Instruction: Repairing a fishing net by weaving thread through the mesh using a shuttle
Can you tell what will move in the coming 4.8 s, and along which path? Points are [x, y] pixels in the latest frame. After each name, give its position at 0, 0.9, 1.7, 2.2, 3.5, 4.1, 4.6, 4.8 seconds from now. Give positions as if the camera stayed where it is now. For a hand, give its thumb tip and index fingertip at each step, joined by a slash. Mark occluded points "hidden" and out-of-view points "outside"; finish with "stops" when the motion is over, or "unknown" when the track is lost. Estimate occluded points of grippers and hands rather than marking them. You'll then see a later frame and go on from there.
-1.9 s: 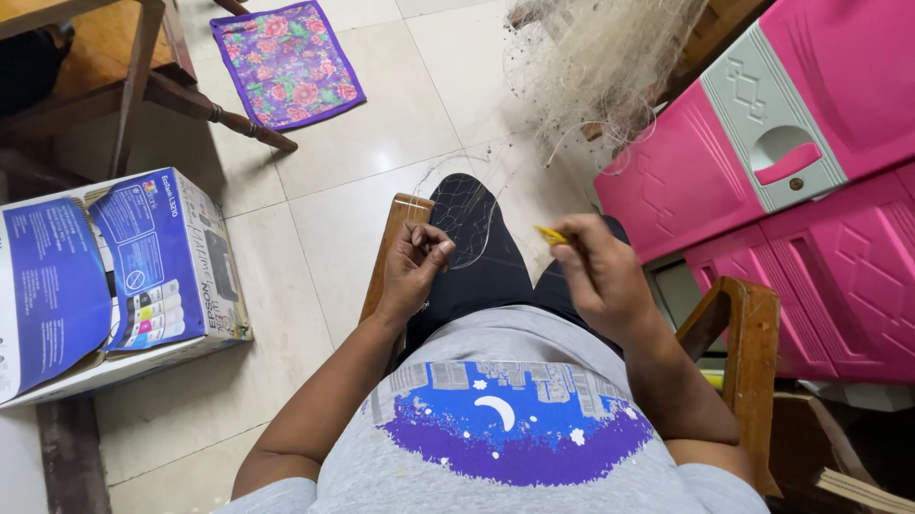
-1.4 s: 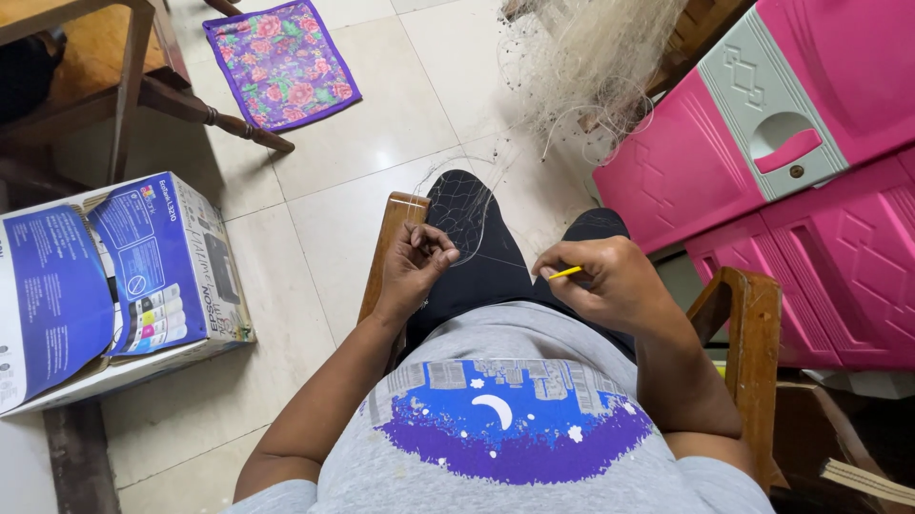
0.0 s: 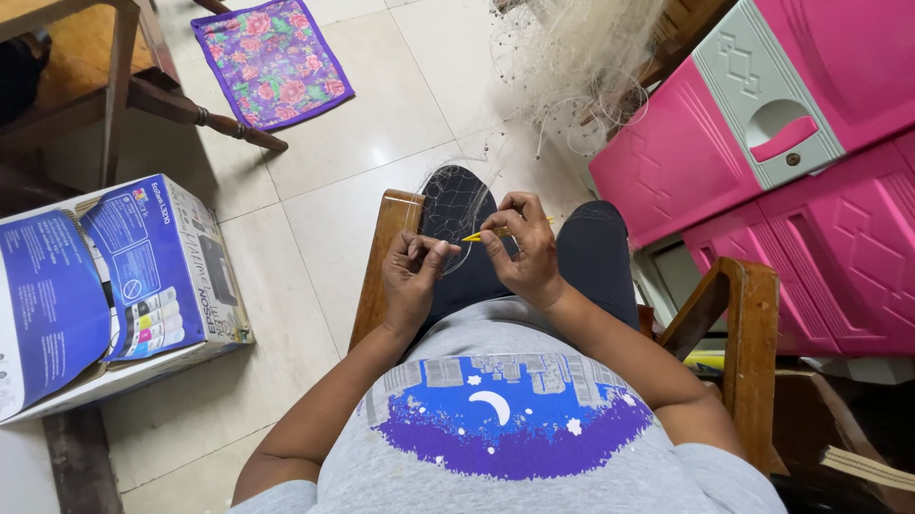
yellow netting shuttle: [493, 233] [476, 243] [552, 283] [575, 307] [572, 335] [555, 259] [494, 208] [483, 189]
translucent white fishing net: [569, 79] [569, 81] [569, 82] [570, 84] [568, 86] [570, 65] [579, 46] [580, 37]
left hand: [444, 241]/[421, 258] [451, 245]/[424, 258] [444, 234]/[417, 252] [431, 228]/[411, 246] [430, 215]/[397, 224] [375, 238]/[370, 227] [335, 244]/[360, 234] [340, 246]/[372, 241]
right hand: [485, 230]/[485, 228] [473, 245]/[487, 236] [556, 279]/[562, 276] [560, 311]/[546, 297] [554, 326]/[544, 323] [538, 262]/[527, 249] [514, 206]/[477, 186] [497, 182]/[461, 175]

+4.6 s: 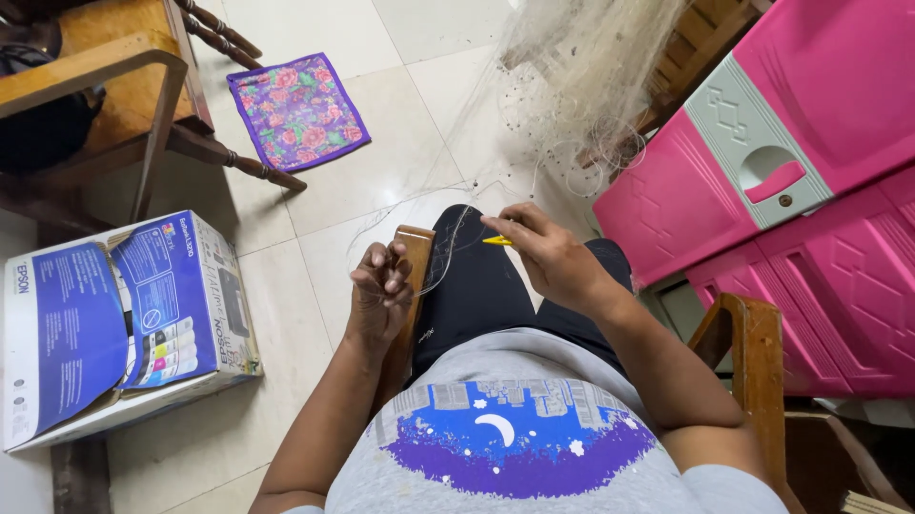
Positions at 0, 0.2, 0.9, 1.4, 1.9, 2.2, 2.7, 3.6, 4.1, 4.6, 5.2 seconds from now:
yellow netting shuttle: [500, 240] [490, 223] [557, 232] [555, 222] [533, 224] [512, 188] [480, 176] [522, 196] [520, 214] [489, 205] [500, 208]
translucent white fishing net: [575, 100] [575, 92] [592, 91] [587, 90] [574, 85] [565, 84] [551, 86] [547, 88] stops
left hand: [353, 272]/[376, 265] [357, 275]/[387, 271] [307, 257]/[389, 200] [299, 257]/[420, 187] [346, 277]/[432, 217] [356, 272]/[431, 229] [343, 294]/[427, 227] [356, 292]/[394, 236] [366, 292]/[403, 241] [371, 296]/[410, 243] [372, 296]/[410, 242]
right hand: [518, 238]/[484, 220] [503, 216]/[470, 210] [561, 243]/[545, 235] [557, 234]/[542, 226] [537, 232]/[521, 193] [484, 194]/[466, 197] [449, 199]/[448, 211] [493, 202]/[482, 209] [477, 226]/[468, 230] [453, 221]/[446, 226] [469, 223]/[457, 227]

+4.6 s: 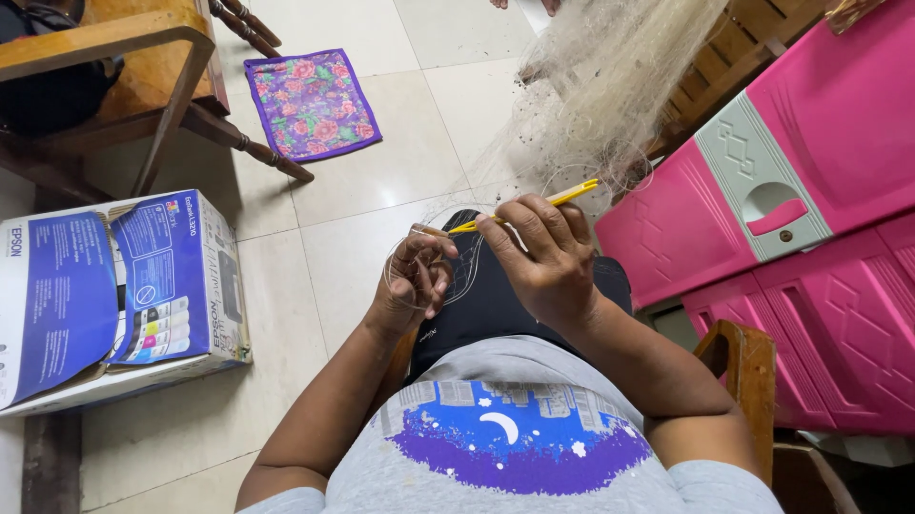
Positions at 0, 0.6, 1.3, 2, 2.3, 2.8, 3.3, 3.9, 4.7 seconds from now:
yellow netting shuttle: [525, 207] [535, 211] [531, 208] [509, 220] [499, 238] [513, 293] [533, 320] [507, 340] [515, 275]
translucent white fishing net: [586, 103] [583, 104] [580, 106] [596, 106] [600, 111] [600, 117] [604, 129] [602, 132] [599, 135]
left hand: [392, 287]/[433, 240] [392, 287]/[433, 238] [395, 288]/[437, 241] [420, 274]/[404, 264] [416, 267]/[397, 256] [386, 237]/[368, 243] [385, 229]/[372, 238] [437, 251]/[405, 247] [466, 267]/[430, 256]
right hand: [488, 219]/[480, 223] [503, 223]/[491, 226] [499, 223]/[488, 223] [495, 241]/[486, 248] [487, 267]/[480, 278] [519, 302]/[509, 295] [505, 300]/[490, 283] [491, 321]/[472, 316] [511, 290]/[496, 253]

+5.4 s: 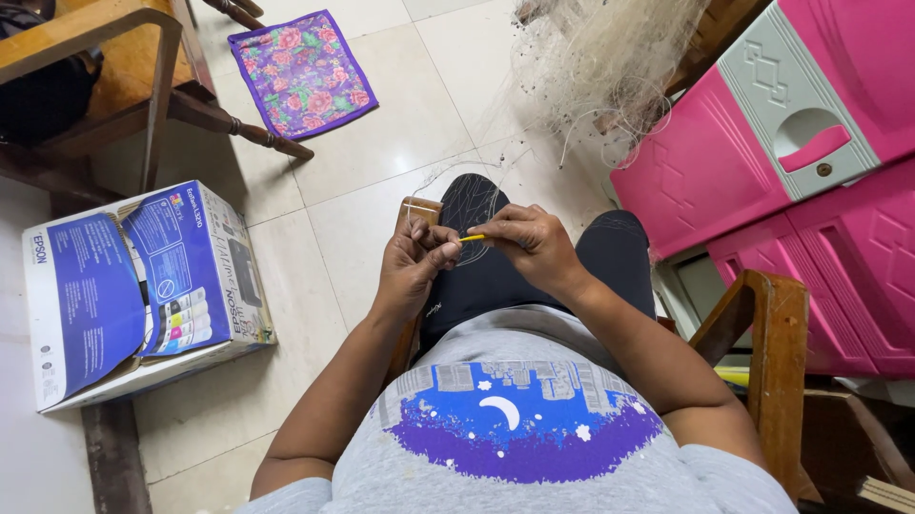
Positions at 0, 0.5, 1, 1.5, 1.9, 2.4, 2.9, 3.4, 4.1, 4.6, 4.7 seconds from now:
yellow netting shuttle: [482, 237] [477, 244] [542, 228] [569, 252] [560, 269] [577, 259] [579, 258] [590, 248] [583, 244] [606, 237] [609, 238]
left hand: [453, 245]/[419, 237] [465, 243]/[429, 235] [452, 231]/[414, 229] [445, 228]/[408, 228] [437, 227]/[402, 226] [438, 226]/[401, 225] [435, 225]/[410, 215] [452, 217]/[452, 218] [429, 214]/[429, 215] [432, 214]/[434, 215] [442, 221]/[443, 222]
right hand: [485, 238]/[471, 230] [464, 263]/[466, 243] [546, 245]/[532, 234] [536, 257]/[528, 254] [532, 271]/[524, 269] [550, 259]/[542, 258] [553, 258]/[544, 255] [560, 239]/[551, 238] [554, 247]/[545, 244] [559, 245]/[554, 244] [553, 239]/[547, 236]

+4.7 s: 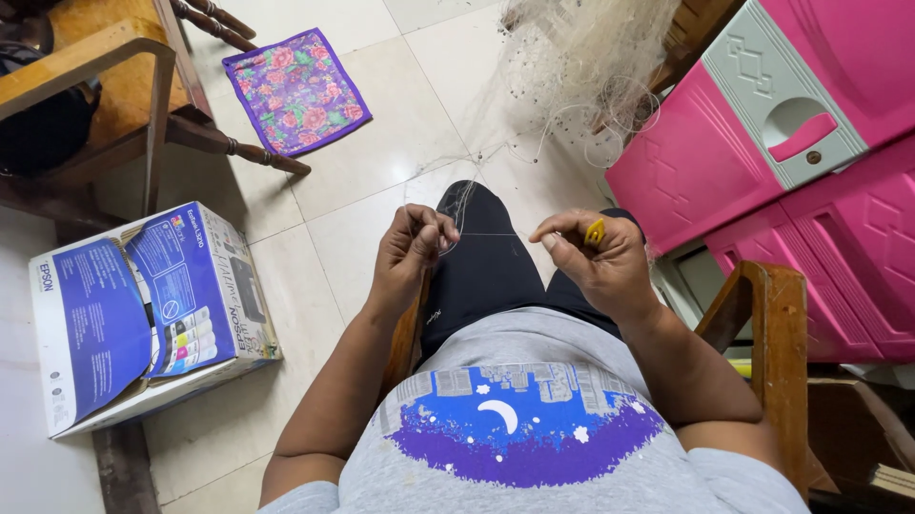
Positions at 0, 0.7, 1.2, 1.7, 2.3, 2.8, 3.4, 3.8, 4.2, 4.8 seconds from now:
yellow netting shuttle: [595, 233] [511, 233] [486, 228] [471, 248] [546, 257] [598, 295] [607, 331] [531, 365] [509, 229] [484, 242]
left hand: [432, 226]/[434, 227] [448, 223]/[449, 225] [454, 226]/[454, 226] [463, 229]/[465, 228] [448, 215]/[446, 216] [444, 214]/[442, 214] [437, 207]/[434, 214] [490, 259]/[463, 250] [457, 240]/[447, 237] [462, 243]/[452, 240]
right hand: [541, 237]/[535, 234] [515, 238]/[482, 217] [489, 230]/[474, 205] [469, 254]/[463, 244] [545, 268]/[537, 253] [579, 295]/[565, 289] [572, 327]/[564, 328] [506, 359]/[470, 343] [513, 236]/[503, 228] [488, 238]/[477, 238]

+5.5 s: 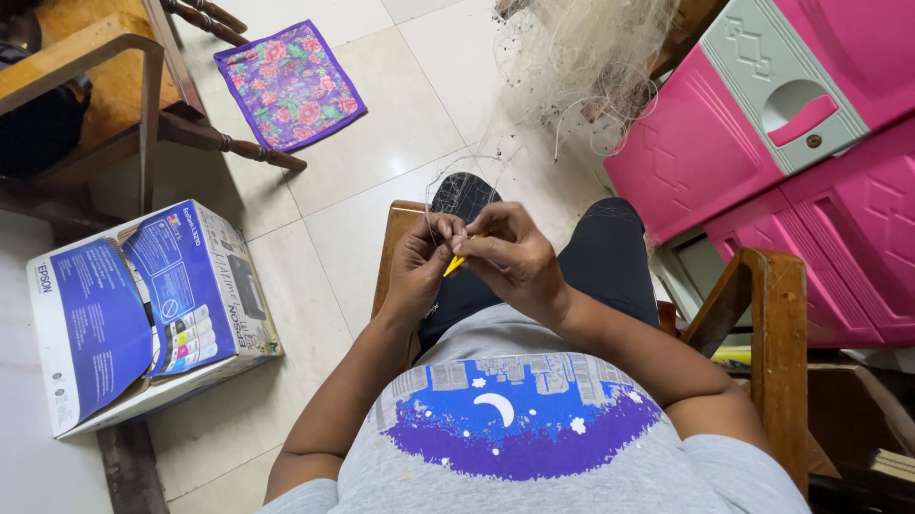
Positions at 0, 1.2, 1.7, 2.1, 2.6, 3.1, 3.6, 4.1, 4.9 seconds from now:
yellow netting shuttle: [459, 260] [592, 254] [566, 252] [552, 240] [494, 209] [492, 214] [467, 249] [493, 262] [546, 263]
left hand: [460, 235]/[450, 237] [438, 221]/[419, 227] [417, 213]/[421, 215] [391, 210]/[408, 223] [407, 221]/[423, 233] [408, 222]/[423, 239] [392, 223]/[412, 246] [389, 227]/[404, 238] [435, 236]/[437, 235]
right hand: [462, 254]/[455, 246] [554, 231]/[551, 231] [533, 224]/[527, 228] [525, 224]/[519, 221] [500, 200]/[477, 208] [494, 210]/[471, 219] [471, 243]/[463, 235] [486, 276]/[489, 269] [525, 253]/[519, 248]

